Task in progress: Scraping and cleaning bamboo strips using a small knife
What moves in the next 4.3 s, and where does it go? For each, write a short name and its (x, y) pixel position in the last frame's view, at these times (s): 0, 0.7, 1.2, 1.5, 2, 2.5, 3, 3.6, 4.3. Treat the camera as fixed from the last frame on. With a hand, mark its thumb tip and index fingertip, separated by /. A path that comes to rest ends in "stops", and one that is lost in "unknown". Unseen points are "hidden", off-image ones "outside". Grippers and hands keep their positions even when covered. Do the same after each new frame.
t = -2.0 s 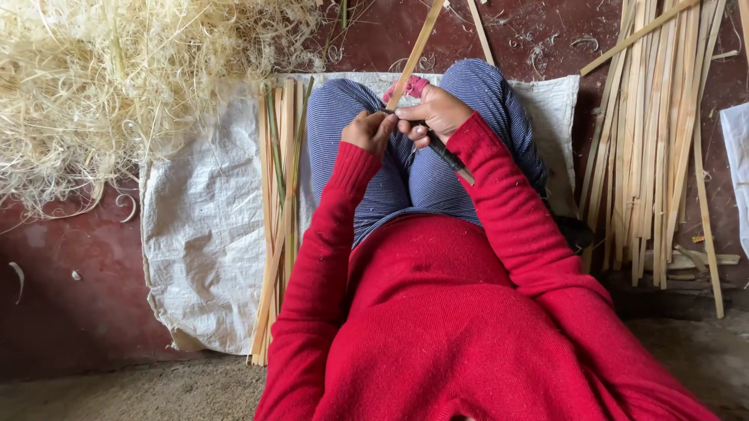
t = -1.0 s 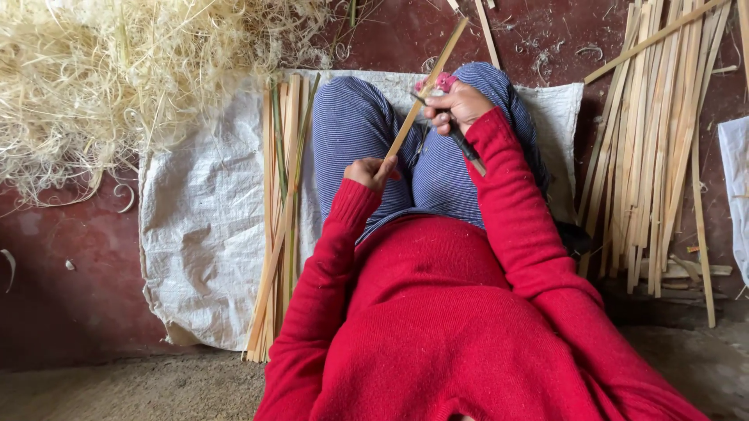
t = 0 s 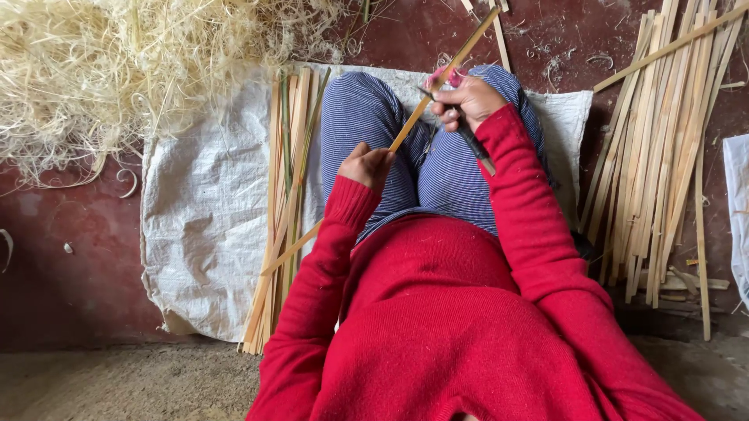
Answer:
long flat bamboo strip: (391, 150) (401, 146) (369, 139) (404, 117) (414, 108) (415, 125) (409, 116) (407, 123) (408, 132)
small black-handled knife: (462, 129) (498, 102) (505, 92) (444, 151) (453, 151) (470, 129) (446, 153) (451, 147) (474, 117)
left hand: (392, 155)/(390, 163) (382, 175)/(383, 179) (364, 158)/(370, 165) (400, 126)/(407, 121) (415, 120)/(413, 124) (412, 137)/(413, 146) (405, 133)/(411, 139) (402, 138)/(405, 158) (402, 144)/(403, 147)
right hand: (433, 94)/(431, 83) (474, 66)/(477, 60) (488, 36)/(474, 33) (413, 110)/(399, 96) (413, 112)/(428, 114) (442, 85)/(451, 88) (407, 118)/(420, 118) (417, 112)/(421, 109) (452, 78)/(439, 71)

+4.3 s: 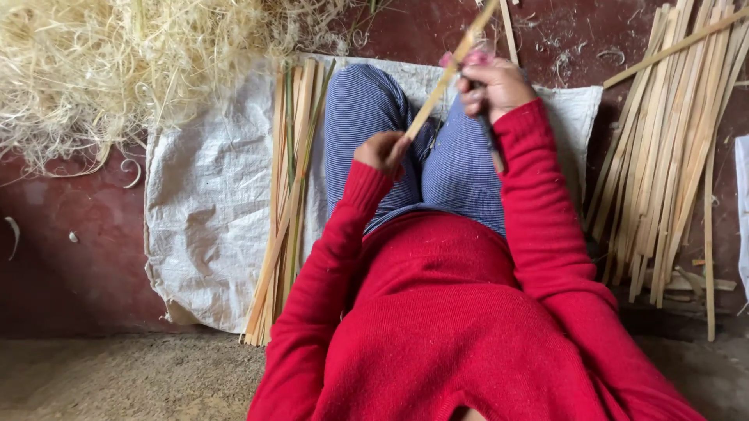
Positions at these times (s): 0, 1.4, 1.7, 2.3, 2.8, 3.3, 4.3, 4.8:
long flat bamboo strip: (414, 129) (455, 78) (455, 104) (439, 108) (434, 124) (401, 156) (435, 105) (435, 125)
small black-handled knife: (481, 115) (513, 116) (558, 70) (536, 105) (551, 96) (607, 65) (480, 141) (555, 96)
left hand: (408, 141)/(409, 144) (444, 92)/(441, 92) (446, 123)/(444, 121) (433, 122)/(432, 125) (433, 133)/(431, 132) (404, 157)/(400, 166) (427, 114)/(423, 118) (416, 148)/(413, 148)
right hand: (461, 74)/(448, 67) (475, 59)/(471, 51) (535, 6)/outside (512, 43)/(494, 27) (516, 44)/(518, 31) outside (453, 92)/(453, 89) (539, 35)/(546, 21)

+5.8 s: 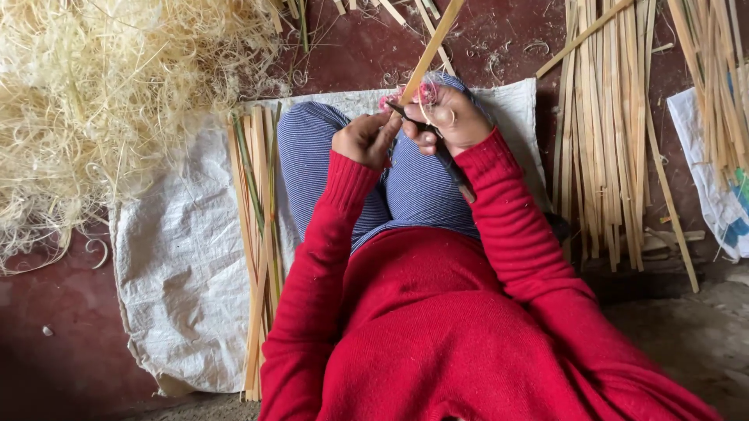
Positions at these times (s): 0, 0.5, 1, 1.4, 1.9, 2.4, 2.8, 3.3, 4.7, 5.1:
long flat bamboo strip: (413, 85) (406, 95) (416, 115) (380, 89) (398, 87) (411, 100) (385, 99) (405, 92) (425, 147) (445, 40)
small black-handled knife: (439, 146) (462, 124) (506, 76) (482, 101) (445, 140) (490, 90) (478, 111) (459, 115) (466, 146) (493, 89)
left hand: (397, 120)/(395, 122) (392, 139)/(398, 142) (367, 189)/(375, 193) (356, 163)/(366, 165) (378, 151)/(387, 154) (374, 187)/(382, 189) (361, 175)/(368, 179) (374, 173)/(383, 176) (376, 42)/outside (417, 118)/(414, 123)
right hand: (401, 110)/(413, 111) (428, 79)/(419, 72) (492, 15)/(498, 16) (440, 74)/(468, 39) (411, 108)/(404, 102) (468, 27)/(471, 29) (460, 48)/(458, 51) (426, 71)/(411, 62) (476, 70)/(442, 102) (515, 8)/(476, 6)

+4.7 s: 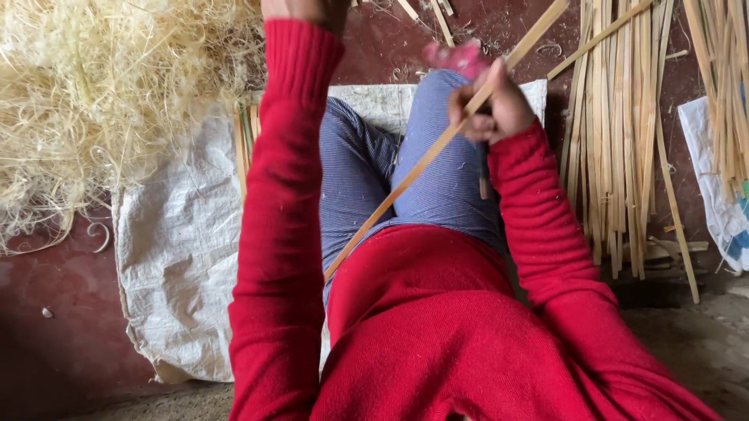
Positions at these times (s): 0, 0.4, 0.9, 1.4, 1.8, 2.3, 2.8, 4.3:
long flat bamboo strip: (439, 145) (464, 37) (467, 38) (455, 63) (436, 63) (423, 124) (413, 103) (350, 170)
small black-handled knife: (481, 146) (511, 90) (473, 131) (527, 68) (464, 137) (513, 85) (465, 140) (536, 97)
left hand: (394, 36)/outside (431, 116)/(428, 121) (425, 106)/(424, 113) (409, 139)/(412, 144) (409, 119)/(412, 125) (410, 149)/(415, 153) (402, 131)/(402, 136) (364, 160)/(361, 171)
right hand: (496, 69)/(459, 101) (539, 7)/(498, 4) (441, 94)/(434, 88) outside/(526, 6) (438, 91)/(424, 86) (499, 34)/(492, 33) (434, 87)/(432, 89) (516, 33)/(512, 25)

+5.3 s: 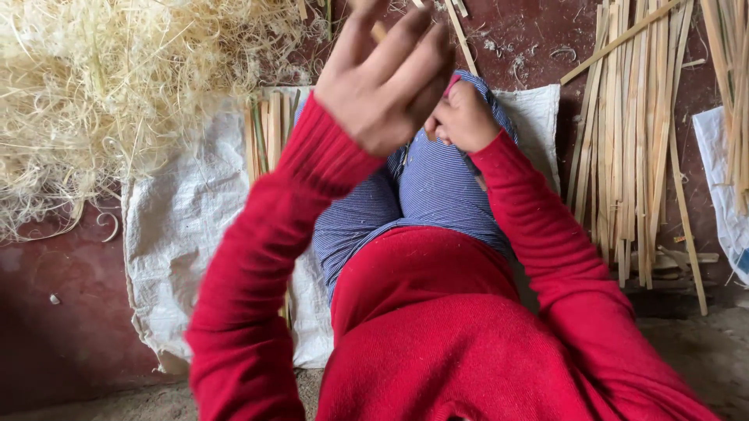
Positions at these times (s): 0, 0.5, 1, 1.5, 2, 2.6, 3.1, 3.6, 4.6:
long flat bamboo strip: (382, 33) (446, 56) (447, 63) (442, 91) (451, 81) (457, 46) (470, 66) (444, 76) (472, 85)
small black-handled knife: (477, 178) (465, 134) (480, 129) (533, 48) (550, 57) (461, 146) (550, 63) (537, 75) (546, 79)
left hand: (434, 62)/(437, 46) (413, 139)/(416, 139) (411, 149)/(410, 156) (362, 220)/(362, 226) (380, 177)/(369, 152) (411, 126)/(414, 133) (374, 204)/(379, 217) (359, 211)/(363, 226) (352, 228)/(359, 232)
right hand: (434, 109)/(432, 116) (445, 87)/(444, 84) (437, 83)/(440, 81) (456, 12)/(476, 3) outside (424, 112)/(419, 114) (520, 15)/(531, 18) (512, 24)/(506, 23) (526, 23)/(523, 17)

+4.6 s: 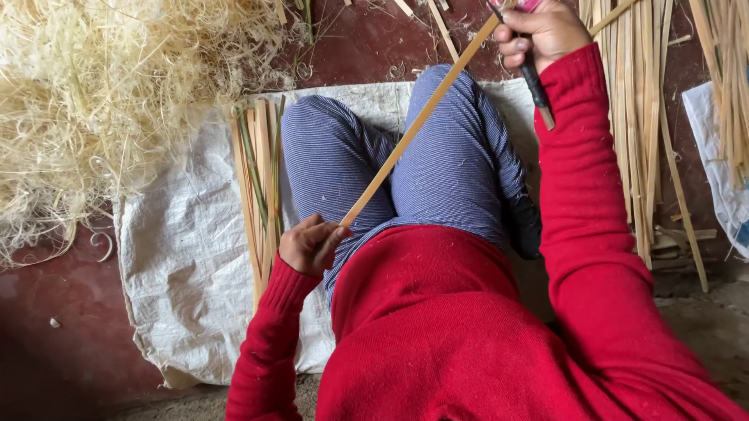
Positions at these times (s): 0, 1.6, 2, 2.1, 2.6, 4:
long flat bamboo strip: (451, 77) (521, 100) (276, 34) (268, 37) (147, 16) (95, 52)
small black-handled knife: (525, 67) hidden (458, 21) (391, 32) (272, 116) (202, 120)
left hand: (341, 228)/(348, 231) (399, 179)/(399, 179) (296, 149)/(303, 145) (286, 147)/(293, 145) (215, 138)/(219, 132) (176, 184)/(179, 182)

